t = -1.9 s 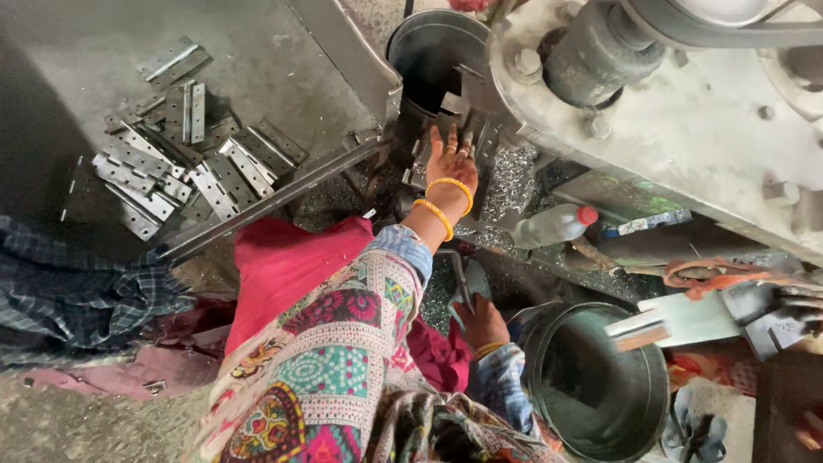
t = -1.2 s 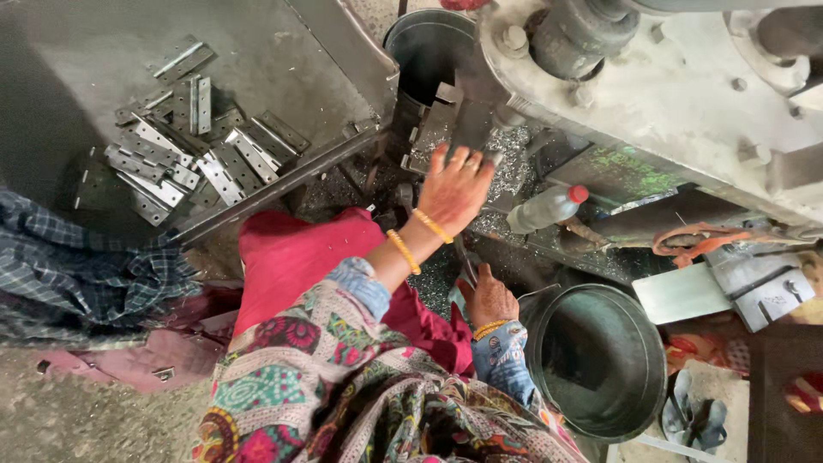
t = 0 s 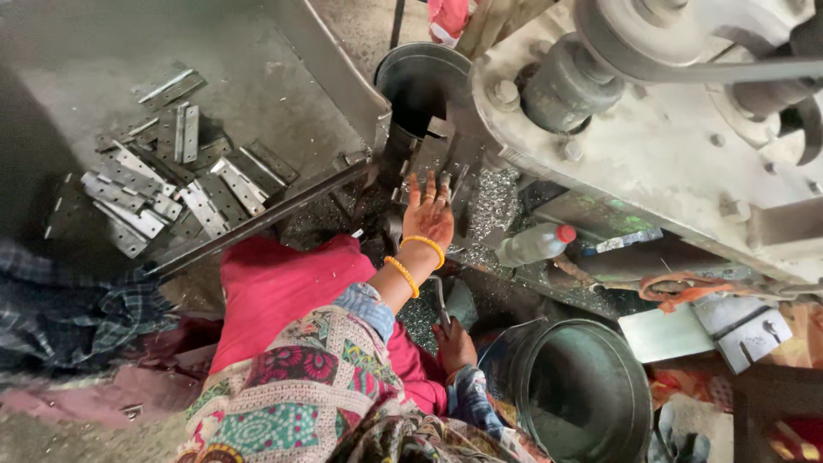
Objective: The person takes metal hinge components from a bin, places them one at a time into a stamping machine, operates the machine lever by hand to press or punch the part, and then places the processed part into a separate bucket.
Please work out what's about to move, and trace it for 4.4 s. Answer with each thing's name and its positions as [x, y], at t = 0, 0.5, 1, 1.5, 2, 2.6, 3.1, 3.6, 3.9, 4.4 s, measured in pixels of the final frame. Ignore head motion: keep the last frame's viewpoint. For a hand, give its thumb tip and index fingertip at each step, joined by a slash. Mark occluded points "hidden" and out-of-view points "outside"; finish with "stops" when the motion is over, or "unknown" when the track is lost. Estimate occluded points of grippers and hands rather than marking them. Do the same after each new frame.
bent metal machine lever: [437, 288] [443, 287] [447, 286] [434, 280] [474, 277] [451, 285] [433, 290] [438, 287] [433, 287] [437, 293]
steel butt hinge: [446, 183] [452, 177] [439, 166] hidden hidden hidden hidden hidden hidden hidden
steel butt hinge: [180, 134] [180, 134] [180, 134] [188, 143] [406, 267] [445, 195] [437, 191] [443, 184] [443, 175] [454, 166]
left hand: [443, 212]/[444, 192] [437, 201]/[440, 179] [443, 196]/[447, 177] [245, 160]/[222, 146] [404, 263]/[406, 251] [442, 218]/[442, 196] [434, 211]/[431, 186] [422, 190]/[426, 165] [431, 177]/[430, 154] [442, 184]/[443, 161]
right hand: [435, 325]/[446, 322] [439, 327]/[449, 329] [443, 332]/[459, 323] [455, 313]/[474, 294] [427, 289]/[439, 269] [462, 314]/[476, 316] [429, 324]/[444, 323] [434, 324]/[451, 328] [429, 321]/[442, 324] [429, 328]/[444, 335]

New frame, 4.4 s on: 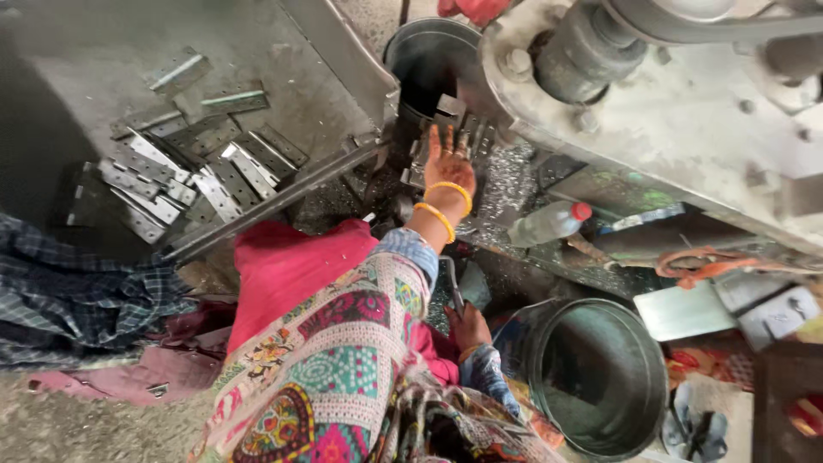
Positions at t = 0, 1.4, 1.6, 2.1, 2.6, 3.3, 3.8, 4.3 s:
steel butt hinge: [465, 140] [455, 159] [453, 163] [453, 157] [415, 150] hidden hidden hidden
steel butt hinge: [222, 189] [222, 189] [222, 189] [222, 189] [222, 189] [210, 197] [231, 149] [455, 187]
left hand: [454, 161]/[454, 137] [450, 189]/[453, 172] [450, 181]/[454, 158] [451, 178]/[456, 155] [432, 167]/[430, 159] [251, 188]/[224, 140] [257, 139]/[259, 128] [446, 199]/[445, 179]
right hand: [444, 306]/[459, 313] [460, 303]/[471, 306] [446, 300]/[457, 300] [450, 305]/[463, 310] [455, 306]/[469, 313] [461, 310]/[477, 315] [463, 307]/[479, 310] [455, 297]/[470, 299]

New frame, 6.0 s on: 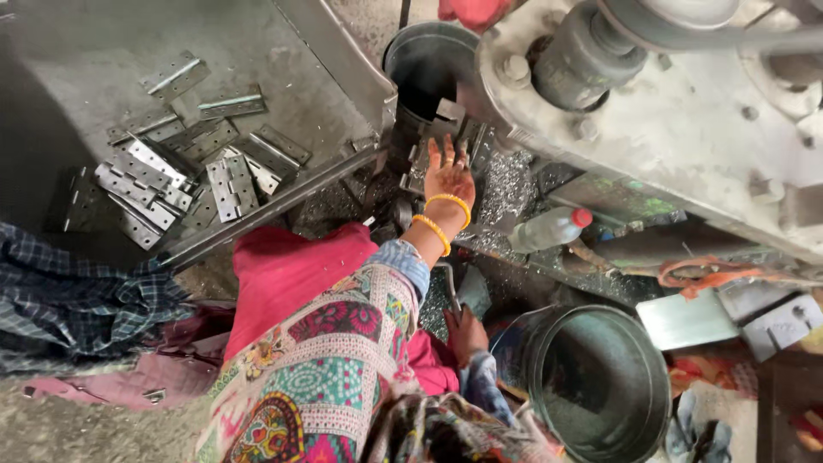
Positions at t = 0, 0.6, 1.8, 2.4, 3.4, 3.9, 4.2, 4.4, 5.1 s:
bent metal machine lever: [449, 275] [461, 270] [457, 276] [458, 273] [458, 265] [466, 270] [460, 270] [458, 273] [460, 265]
steel butt hinge: [463, 149] [479, 161] [458, 173] [458, 155] hidden hidden hidden hidden hidden
steel butt hinge: [231, 188] [231, 188] [231, 188] [231, 188] [387, 182] [464, 182] [458, 179] [460, 178] [463, 161]
left hand: [459, 173]/[462, 149] [483, 209]/[483, 201] [455, 189]/[459, 165] [459, 187]/[466, 161] [381, 179]/[377, 166] [466, 205]/[463, 177] [452, 205]/[455, 184] [456, 205]/[457, 181] [456, 190]/[459, 170]
right hand: [448, 314]/[461, 314] [462, 304]/[476, 304] [454, 311]/[466, 318] [462, 315]/[462, 306] [461, 306]/[477, 309] [463, 300]/[480, 303] [459, 300]/[471, 305] [458, 304]/[470, 311] [457, 308]/[463, 312]

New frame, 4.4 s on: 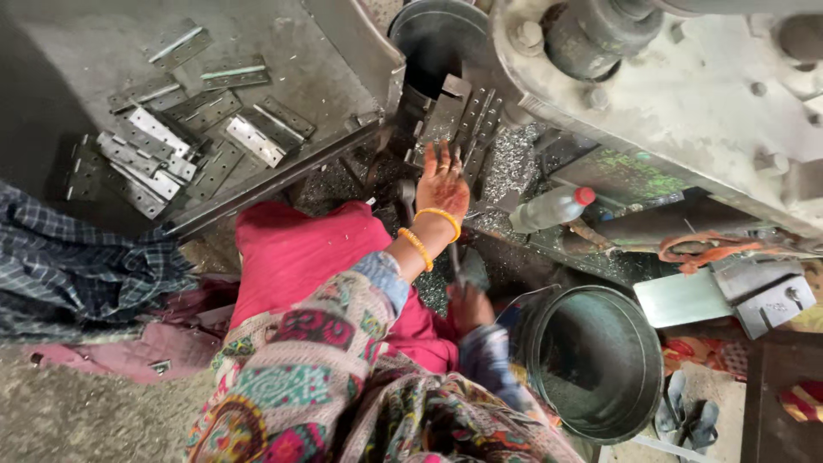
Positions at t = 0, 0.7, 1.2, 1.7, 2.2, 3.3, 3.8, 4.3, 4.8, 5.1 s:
steel butt hinge: [459, 156] [464, 137] [464, 127] [458, 200] [452, 171] [466, 135] [465, 143] [432, 134] hidden hidden
steel butt hinge: [260, 138] [260, 138] [260, 138] [260, 138] [260, 138] [260, 138] [260, 138] [260, 138] [244, 148] [254, 142]
left hand: [454, 184]/[456, 159] [455, 168]/[459, 148] [454, 151]/[453, 132] [448, 212]/[451, 197] [453, 192]/[454, 178] [449, 159]/[453, 136] [454, 166]/[460, 139] [425, 160]/[427, 137] [267, 152]/[217, 112] [259, 136]/[253, 128]
right hand: [454, 284]/[466, 292] [453, 289]/[458, 293] [447, 288]/[456, 292] [457, 282]/[482, 271] [461, 281]/[477, 274] [454, 283]/[468, 289] [450, 286]/[461, 291] [449, 291]/[460, 298] [457, 292]/[473, 298] [455, 288]/[472, 294]

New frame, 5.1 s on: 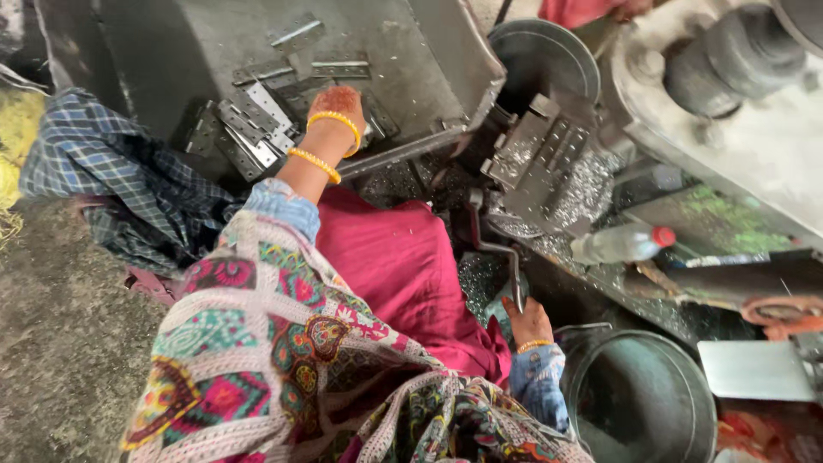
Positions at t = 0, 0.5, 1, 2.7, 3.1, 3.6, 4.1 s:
steel butt hinge: [347, 122] [351, 104] [534, 187] [537, 154] [531, 154] [554, 161] [526, 187]
left hand: [352, 117]/[347, 109] [355, 108]/[358, 94] [530, 211]/[535, 189] [513, 167]/[523, 147] [516, 195]/[523, 162] [541, 197]/[539, 186] [518, 200]/[526, 177]
right hand: [506, 298]/[520, 308] [507, 300]/[519, 304] [513, 298]/[528, 302] [492, 303]/[500, 310] [494, 300]/[512, 304] [505, 290]/[528, 290] [505, 301]/[524, 300]

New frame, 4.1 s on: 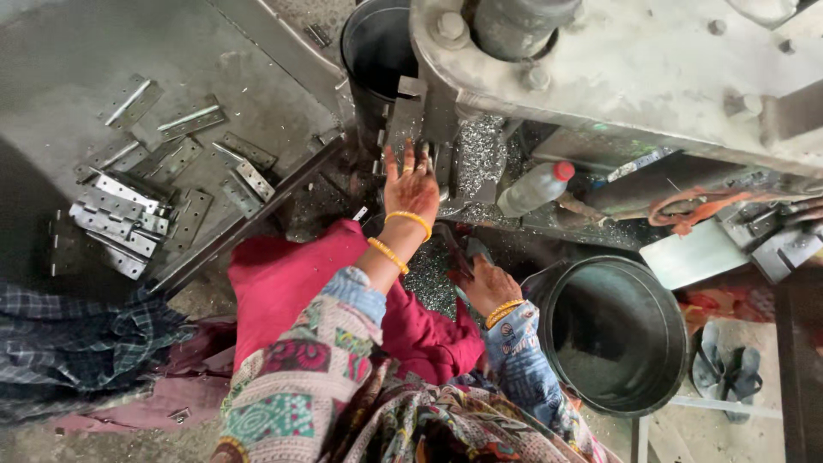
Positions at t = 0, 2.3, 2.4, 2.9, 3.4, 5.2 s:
bent metal machine lever: [451, 244] [461, 234] [455, 241] [476, 282] [453, 242] [453, 236]
steel butt hinge: [248, 184] hidden [232, 181] [474, 249] [431, 168] [431, 117]
left hand: [427, 178]/[428, 153] [266, 169]/[283, 156] [256, 169]/[268, 158] [473, 241]/[471, 222] [435, 182]/[431, 157] [425, 134]/[424, 115]
right hand: [453, 276]/[473, 267] [468, 277]/[484, 279] [466, 281]/[483, 279] [490, 250]/[487, 255] [464, 273]/[480, 255] [459, 276]/[471, 280]

